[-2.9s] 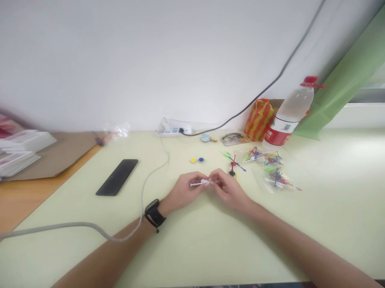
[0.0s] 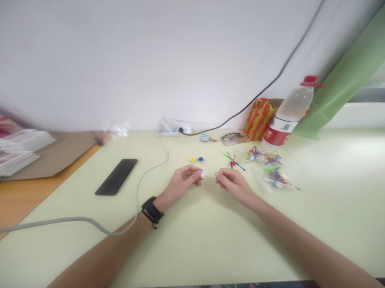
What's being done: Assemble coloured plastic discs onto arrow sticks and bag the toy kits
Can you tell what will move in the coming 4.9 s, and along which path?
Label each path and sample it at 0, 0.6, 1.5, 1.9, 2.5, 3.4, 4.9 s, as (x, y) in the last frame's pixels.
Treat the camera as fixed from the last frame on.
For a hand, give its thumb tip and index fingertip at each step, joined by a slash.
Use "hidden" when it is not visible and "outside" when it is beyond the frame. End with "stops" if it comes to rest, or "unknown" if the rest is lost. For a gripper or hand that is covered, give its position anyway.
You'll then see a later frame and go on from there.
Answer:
white arrow stick with white disc: (202, 174) (200, 173) (200, 173) (203, 178) (208, 184) hidden (225, 170)
yellow plastic disc: (193, 159) (193, 159) (193, 159) (193, 159) (193, 159) (193, 162) (202, 181)
yellow arrow stick: hidden (236, 184) hidden hidden hidden hidden (197, 183)
left hand: (203, 172)/(203, 175) (200, 170)/(201, 175) (200, 171)/(202, 172) (204, 179)/(201, 180) (209, 187)/(212, 188) (196, 179)/(200, 164) (209, 185)/(211, 181)
right hand: (214, 173)/(219, 186) (238, 181)/(247, 186) (239, 166)/(237, 165) (219, 179)/(214, 177) (210, 188)/(212, 187) (222, 178)/(221, 176) (213, 187)/(205, 185)

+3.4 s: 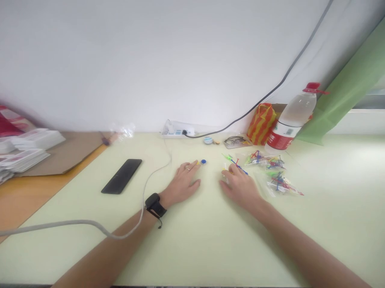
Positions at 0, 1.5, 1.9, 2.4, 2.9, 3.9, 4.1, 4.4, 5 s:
yellow plastic disc: (197, 164) (205, 183) (207, 184) (207, 184) (207, 184) (209, 186) (209, 186) (211, 187) (207, 179)
yellow arrow stick: hidden (199, 185) (201, 185) (201, 187) (201, 187) (210, 186) (210, 186) (213, 185) (208, 185)
left hand: (199, 181)/(203, 166) (212, 187)/(213, 183) (212, 189)/(213, 184) (211, 188)/(213, 184) (212, 188)/(213, 183) (212, 189)/(211, 188) (212, 189)/(210, 189) (214, 190)/(215, 188) (206, 179)/(204, 176)
right hand: (224, 181)/(223, 179) (215, 190)/(207, 187) (217, 186)/(211, 187) (215, 187)/(210, 189) (215, 188)/(209, 190) (220, 185)/(213, 183) (219, 185)/(212, 183) (220, 182)/(212, 179) (220, 180)/(218, 188)

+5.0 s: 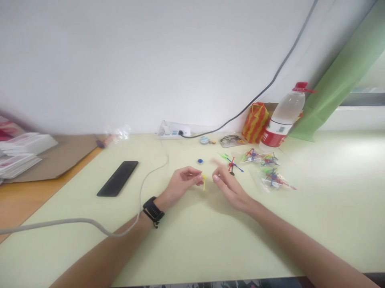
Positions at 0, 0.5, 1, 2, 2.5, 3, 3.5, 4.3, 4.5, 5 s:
yellow plastic disc: (203, 178) (200, 174) (192, 167) (194, 168) (195, 169) (196, 169) (207, 181) (212, 182) (213, 181) (218, 178)
yellow arrow stick: (205, 183) (200, 176) (192, 171) (193, 170) (196, 172) (198, 174) (207, 182) (214, 186) (215, 184) (221, 181)
left hand: (202, 178)/(201, 175) (199, 171)/(201, 174) (192, 164)/(194, 169) (193, 165)/(194, 170) (194, 165)/(195, 171) (195, 167)/(195, 172) (208, 185)/(207, 184) (206, 191)/(206, 188) (209, 196)/(212, 185) (210, 198)/(213, 188)
right hand: (216, 178)/(214, 185) (210, 186)/(222, 196) (211, 188)/(222, 196) (209, 192)/(220, 199) (208, 193)/(218, 201) (210, 190)/(219, 198) (210, 188)/(216, 193) (237, 165)/(237, 167) (237, 167)/(236, 166) (238, 167)/(239, 170)

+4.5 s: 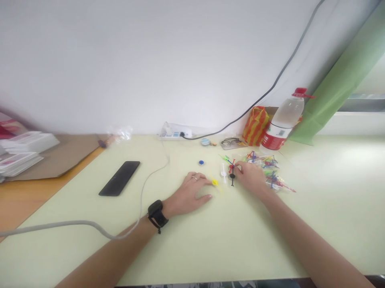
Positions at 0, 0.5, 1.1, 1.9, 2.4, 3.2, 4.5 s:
blue plastic disc: (201, 162) (201, 162) (201, 162) (201, 162) (201, 162) (201, 162) (206, 169)
blue arrow stick: (236, 167) (236, 166) (236, 160) (210, 175) (210, 179) (194, 166) (198, 170)
left hand: (210, 197)/(213, 187) (211, 200)/(214, 190) (211, 199)/(214, 190) (204, 181)/(206, 175) (202, 182)/(208, 182) (190, 172)/(192, 175) (190, 173)/(196, 174)
right hand: (238, 169)/(236, 168) (239, 170)/(239, 172) (238, 163)/(235, 164) (223, 179)/(214, 183) (224, 177)/(215, 178) (223, 179)/(217, 180) (222, 181)/(221, 184)

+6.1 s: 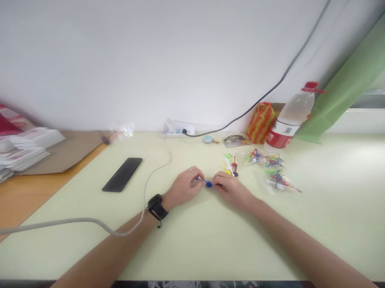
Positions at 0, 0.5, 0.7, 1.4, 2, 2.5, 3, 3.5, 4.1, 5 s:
green arrow stick with green disc: (229, 156) (229, 156) (229, 156) (229, 156) (229, 156) (229, 156) (229, 156) (229, 159) (248, 170) (245, 170)
left hand: (200, 181)/(204, 183) (203, 184)/(212, 185) (204, 185)/(213, 188) (207, 185)/(213, 179) (201, 172)/(207, 171) stops
right hand: (217, 185)/(213, 189) (220, 183)/(214, 190) (220, 184)/(213, 191) (217, 185)/(214, 183) (227, 165)/(229, 177) (230, 168)/(230, 162) (223, 172)/(226, 159) (224, 168)/(226, 160) (248, 151)/(248, 156) (249, 168)/(243, 168)

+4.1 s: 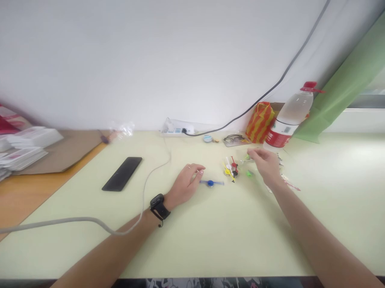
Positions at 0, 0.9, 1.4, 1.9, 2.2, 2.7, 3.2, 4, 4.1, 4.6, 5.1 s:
white arrow stick with white disc: (229, 166) (229, 166) (229, 166) (220, 166) (219, 167) (219, 166) (215, 168) (208, 183) (208, 186) hidden hidden
yellow plastic disc: (227, 172) (227, 172) (227, 172) (227, 170) (226, 171) (225, 172) (219, 171) (217, 183) (214, 187) stops
yellow arrow stick: (230, 177) (230, 177) (230, 177) (228, 171) (222, 171) (222, 172) (221, 172) (220, 185) (218, 188) (221, 196) (221, 196)
blue plastic disc: (211, 183) (211, 183) (211, 183) (211, 183) (211, 183) (211, 183) (211, 183) (207, 186) (206, 188) (203, 191) (203, 191)
blue arrow stick: (212, 183) (212, 183) (212, 183) (212, 183) (212, 183) (212, 183) (212, 184) (204, 187) (205, 189) (208, 192) (208, 192)
green arrow stick with green disc: (248, 169) (244, 169) hidden hidden hidden (224, 169) (224, 171) (211, 184) (207, 187) stops
red arrow stick with red disc: (234, 165) (234, 165) (234, 165) (226, 160) (225, 160) (222, 162) (219, 164) (207, 180) (204, 182) stops
black arrow stick with black disc: (235, 173) (235, 173) (235, 173) (231, 171) (230, 170) (228, 171) (230, 173) (224, 184) (223, 188) stops
left hand: (202, 172)/(207, 171) (202, 172)/(206, 172) (203, 173)/(207, 172) (203, 174)/(207, 172) (204, 174)/(207, 172) (204, 174)/(207, 172) (209, 184)/(210, 172) (214, 192)/(213, 181) (214, 194)/(213, 185) (205, 156)/(209, 156) (209, 101)/(222, 112)
right hand: (248, 150)/(247, 155) (248, 167)/(242, 167) (239, 164)/(241, 165) (227, 174)/(222, 166) (226, 175)/(221, 163) (223, 174)/(220, 162) (222, 174)/(218, 168) (213, 192)/(209, 185) (214, 195)/(207, 187) (226, 151)/(224, 149) (220, 140)/(215, 140)

